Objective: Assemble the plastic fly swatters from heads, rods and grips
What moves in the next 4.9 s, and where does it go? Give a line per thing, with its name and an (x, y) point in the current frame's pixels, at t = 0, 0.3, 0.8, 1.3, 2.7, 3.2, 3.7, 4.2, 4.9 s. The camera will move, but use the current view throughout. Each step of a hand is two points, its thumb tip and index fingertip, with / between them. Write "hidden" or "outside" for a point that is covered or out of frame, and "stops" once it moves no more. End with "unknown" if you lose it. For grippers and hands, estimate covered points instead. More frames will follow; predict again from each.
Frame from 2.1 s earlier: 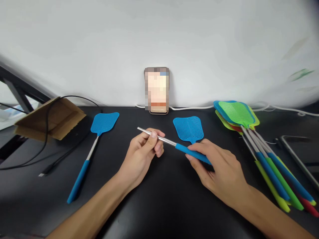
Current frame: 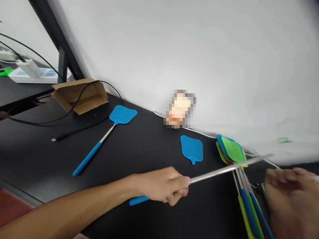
telescopic metal rod: (214, 173) (216, 175) (190, 175) (188, 174) (227, 182) (183, 175) (180, 162) (186, 153) (191, 160)
blue handle grip: (147, 197) (144, 195) (145, 199) (149, 197) (143, 200) (145, 204) (157, 196) (174, 188) (165, 188)
blue mesh swatter head: (192, 148) (192, 148) (192, 148) (192, 148) (192, 148) (192, 148) (192, 148) (187, 140) (217, 145)
left hand: (196, 178)/(177, 195) (195, 179)/(175, 195) (191, 174)/(178, 192) (191, 169)/(179, 188) (196, 187)/(177, 204) (188, 168)/(178, 191) (185, 155)/(186, 163) (190, 148)/(190, 156) (195, 157)/(197, 160)

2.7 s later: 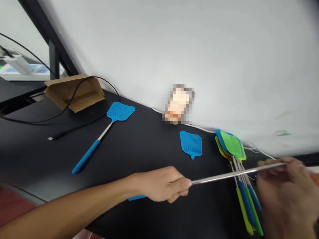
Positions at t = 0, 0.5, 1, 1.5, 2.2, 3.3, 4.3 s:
telescopic metal rod: (227, 175) (183, 169) (182, 157) (190, 147) (193, 153) (195, 155) (193, 153)
blue handle grip: (145, 195) (146, 198) (159, 191) (179, 181) (168, 180) (168, 181) (169, 178)
blue mesh swatter head: (191, 143) (191, 143) (192, 143) (189, 135) (219, 137) (216, 135) (215, 137)
left hand: (196, 180)/(178, 197) (188, 163)/(178, 185) (185, 150)/(186, 158) (189, 143)/(190, 151) (195, 152)/(197, 154) (196, 155)/(198, 150) (194, 151)/(203, 159)
right hand: (284, 157)/(281, 169) (192, 161)/(187, 166) (185, 145)/(206, 138) (185, 140)/(202, 134) (213, 147)/(208, 151) (210, 148)/(208, 151) (229, 151)/(208, 157)

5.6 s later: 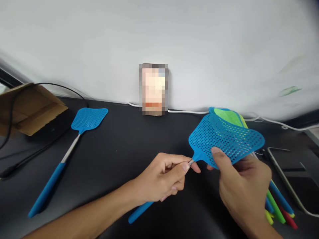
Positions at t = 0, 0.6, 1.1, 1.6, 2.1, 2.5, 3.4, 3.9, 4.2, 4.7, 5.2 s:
telescopic metal rod: (185, 167) (182, 180) (289, 167) (246, 153) (268, 163) (268, 163) hidden hidden hidden hidden hidden
blue handle grip: (144, 207) (177, 231) (314, 225) (262, 190) (293, 208) (293, 208) hidden hidden hidden hidden hidden
blue mesh swatter head: (223, 138) (187, 116) (263, 114) (230, 120) stops
telescopic metal rod: (71, 148) (71, 148) (71, 148) (71, 148) (86, 152) (158, 137) (164, 143) (133, 130) (146, 162) (163, 167) (166, 180)
blue handle grip: (47, 190) (47, 190) (47, 190) (47, 190) (75, 207) (193, 163) (190, 167) (199, 153) (204, 145) (203, 147) (201, 151)
blue mesh swatter head: (88, 119) (88, 119) (88, 119) (88, 119) (96, 120) (114, 109) (128, 109) (85, 80) (154, 92) (198, 128) (209, 144)
left hand: (191, 162)/(198, 174) (190, 162)/(193, 161) (198, 183)/(205, 190) (112, 175)/(119, 163) (83, 165)/(84, 175) (175, 144)/(172, 147) (171, 146)/(169, 147) (123, 114)/(129, 114) (152, 134)/(159, 135) (180, 161)/(181, 168) (181, 172)/(173, 188)
right hand: (212, 147)/(212, 159) (181, 202)/(175, 188) (295, 198)/(291, 185) (263, 166)/(260, 158) (178, 160)/(174, 161) (189, 165)/(177, 161) (185, 169)/(179, 170) (194, 153)/(194, 149) (202, 146)/(202, 140) (203, 157)/(192, 150) (196, 164)/(195, 172)

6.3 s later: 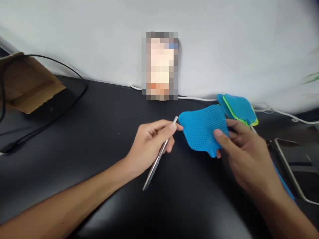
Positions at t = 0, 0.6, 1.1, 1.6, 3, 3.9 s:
telescopic metal rod: (160, 153) (155, 151) (155, 143) (158, 116) (160, 120) (169, 131)
blue handle grip: (209, 136) (209, 136) (216, 133) (206, 143) (208, 145) (196, 173)
blue mesh swatter head: (204, 129) (185, 142) stops
left hand: (177, 126)/(183, 133) (165, 130)/(158, 130) (161, 131)/(152, 141) (156, 106)/(156, 116) (152, 103)/(159, 116) (180, 132)/(178, 144)
right hand: (217, 130)/(218, 126) (207, 134)/(213, 131) (212, 132)/(216, 134) (201, 146)/(199, 141) (201, 149)/(201, 144) (191, 162)/(184, 176)

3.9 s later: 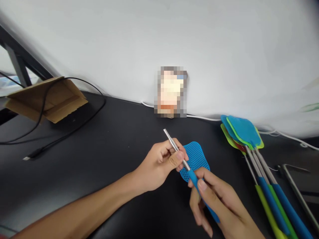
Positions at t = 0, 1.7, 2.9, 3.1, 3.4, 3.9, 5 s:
telescopic metal rod: (177, 150) (210, 177) (255, 193) (215, 181) (193, 180) (171, 149) (195, 175)
blue handle grip: (202, 195) (150, 209) (148, 214) (151, 216) (151, 224) (159, 195) (157, 214)
blue mesh swatter head: (194, 161) (194, 161) (194, 161) (194, 161) (194, 161) (195, 159) (246, 144)
left hand: (188, 153)/(185, 163) (203, 180)/(185, 205) (213, 205)/(193, 224) (208, 188)/(191, 208) (200, 174)/(187, 198) (175, 141)/(181, 145) (203, 176)/(204, 168)
right hand: (198, 182)/(190, 197) (234, 163)/(225, 168) unknown

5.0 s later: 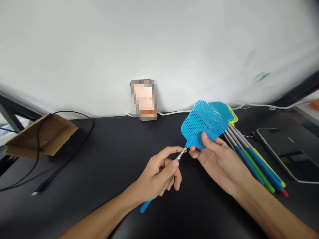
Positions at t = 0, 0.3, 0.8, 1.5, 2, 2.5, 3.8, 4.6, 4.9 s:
telescopic metal rod: (177, 161) (177, 161) (176, 161) (170, 174) (173, 167) (169, 159) hidden hidden hidden
blue handle grip: (150, 200) (150, 201) (148, 202) (141, 208) (146, 206) (159, 201) hidden hidden hidden
blue mesh swatter head: (203, 124) (202, 125) (200, 126) (206, 132) (199, 132) (178, 116) (210, 122) hidden hidden
bunch of colorful fly swatters: (237, 138) (237, 138) (237, 138) (237, 138) (237, 138) (237, 138) (237, 139) (239, 170) (143, 193)
left hand: (180, 160)/(185, 154) (180, 160)/(185, 153) (179, 160)/(185, 151) (173, 160)/(185, 170) (177, 160)/(191, 163) (173, 158)/(178, 151) (184, 171)/(193, 178) (198, 190)/(201, 175) (153, 208)/(155, 177)
right hand: (201, 133)/(199, 137) (201, 133)/(199, 138) (199, 135)/(198, 145) (199, 134)/(182, 136) (198, 141)/(199, 151) (173, 165)/(166, 161) (235, 155)/(250, 145) (228, 204)/(227, 192) (147, 227)/(141, 210)

